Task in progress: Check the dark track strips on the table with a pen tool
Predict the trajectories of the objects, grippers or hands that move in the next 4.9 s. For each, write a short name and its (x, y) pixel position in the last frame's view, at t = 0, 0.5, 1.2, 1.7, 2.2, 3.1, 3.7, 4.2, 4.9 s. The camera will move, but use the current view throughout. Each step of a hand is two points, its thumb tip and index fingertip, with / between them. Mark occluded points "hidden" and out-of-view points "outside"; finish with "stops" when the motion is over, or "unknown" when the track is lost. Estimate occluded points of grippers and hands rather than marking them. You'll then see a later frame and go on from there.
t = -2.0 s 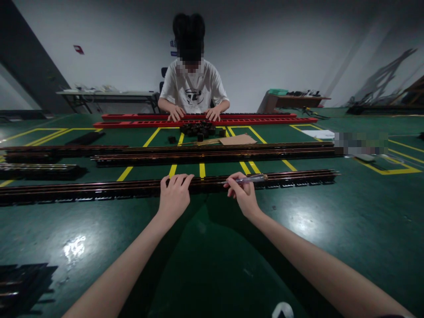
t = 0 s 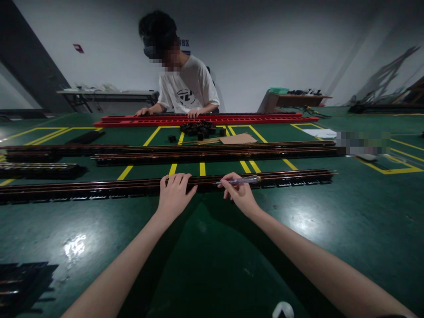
long dark track strip: (164, 185) (161, 186) (157, 186) (155, 186) (153, 186) (152, 186) (149, 186) (145, 187) (144, 187)
left hand: (195, 185)/(191, 177) (190, 185)/(192, 176) (184, 185)/(194, 175) (183, 186)/(193, 176) (180, 186)/(192, 176) (196, 185)/(191, 176) (189, 184)/(192, 174) (185, 185)/(191, 174) (184, 186)/(191, 175)

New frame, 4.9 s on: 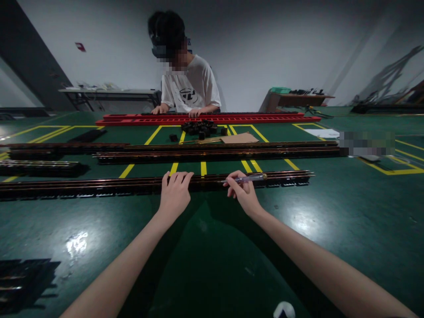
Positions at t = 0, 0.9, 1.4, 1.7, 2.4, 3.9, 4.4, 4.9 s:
long dark track strip: (145, 185) (144, 186) (144, 186) (141, 186) (136, 186) (130, 187) stops
left hand: (185, 185)/(193, 174) (201, 185)/(191, 176) (198, 185)/(191, 176) (195, 184)/(193, 173) (189, 184)/(194, 174) (183, 184)/(193, 175) (188, 184)/(193, 176) (200, 185)/(190, 177)

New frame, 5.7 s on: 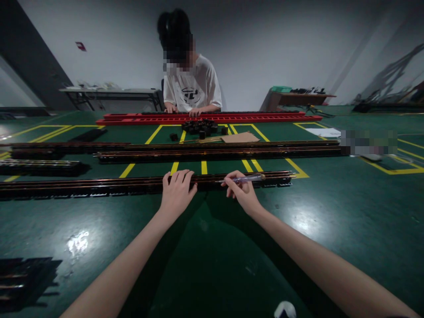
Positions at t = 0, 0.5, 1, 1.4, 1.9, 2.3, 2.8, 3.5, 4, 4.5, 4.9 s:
long dark track strip: (129, 185) (126, 186) (122, 186) (120, 186) (119, 186) (117, 186) (117, 186) (117, 186) (115, 187) (112, 187) (110, 187)
left hand: (195, 183)/(193, 173) (191, 183)/(194, 174) (187, 183)/(194, 175) (187, 183)/(194, 175) (186, 183)/(193, 174) (183, 184)/(193, 174) (186, 183)/(193, 175) (197, 184)/(192, 176) (195, 184)/(193, 174) (191, 183)/(193, 173) (189, 183)/(193, 173)

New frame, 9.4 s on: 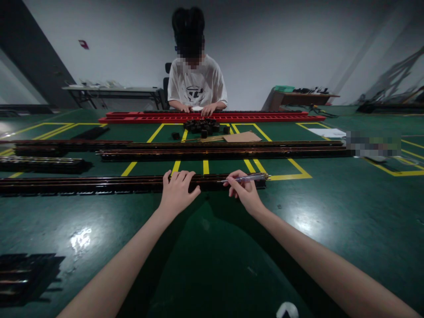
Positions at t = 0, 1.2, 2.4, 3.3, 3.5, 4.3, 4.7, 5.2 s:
long dark track strip: (106, 185) (106, 185) (106, 185) (106, 185) (106, 185) (101, 185) (99, 185) (97, 185)
left hand: (199, 185)/(195, 175) (198, 185)/(196, 175) (199, 184)/(195, 174) (200, 185)/(195, 174) (200, 184)/(195, 174) (193, 183)/(197, 174) (191, 183)/(197, 173) (190, 183)/(197, 174)

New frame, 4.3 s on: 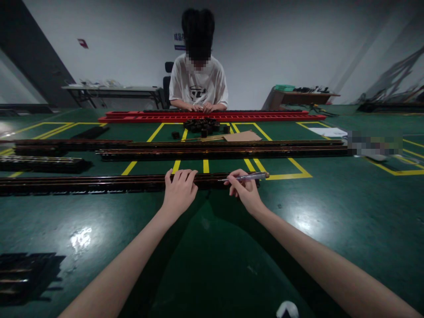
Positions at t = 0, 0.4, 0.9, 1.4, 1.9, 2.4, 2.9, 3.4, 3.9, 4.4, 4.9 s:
long dark track strip: (101, 185) (99, 185) (97, 185) (96, 185) (96, 184) (96, 184) (95, 185) (94, 185) (92, 185) (89, 185) (88, 185)
left hand: (194, 182)/(197, 173) (191, 183)/(198, 173) (190, 183)/(198, 173) (189, 182)/(197, 173) (189, 182)/(196, 174) (203, 184)/(196, 174) (202, 184)/(196, 174) (200, 183)/(196, 173) (194, 181)/(197, 173) (192, 181)/(197, 173) (190, 182)/(197, 172)

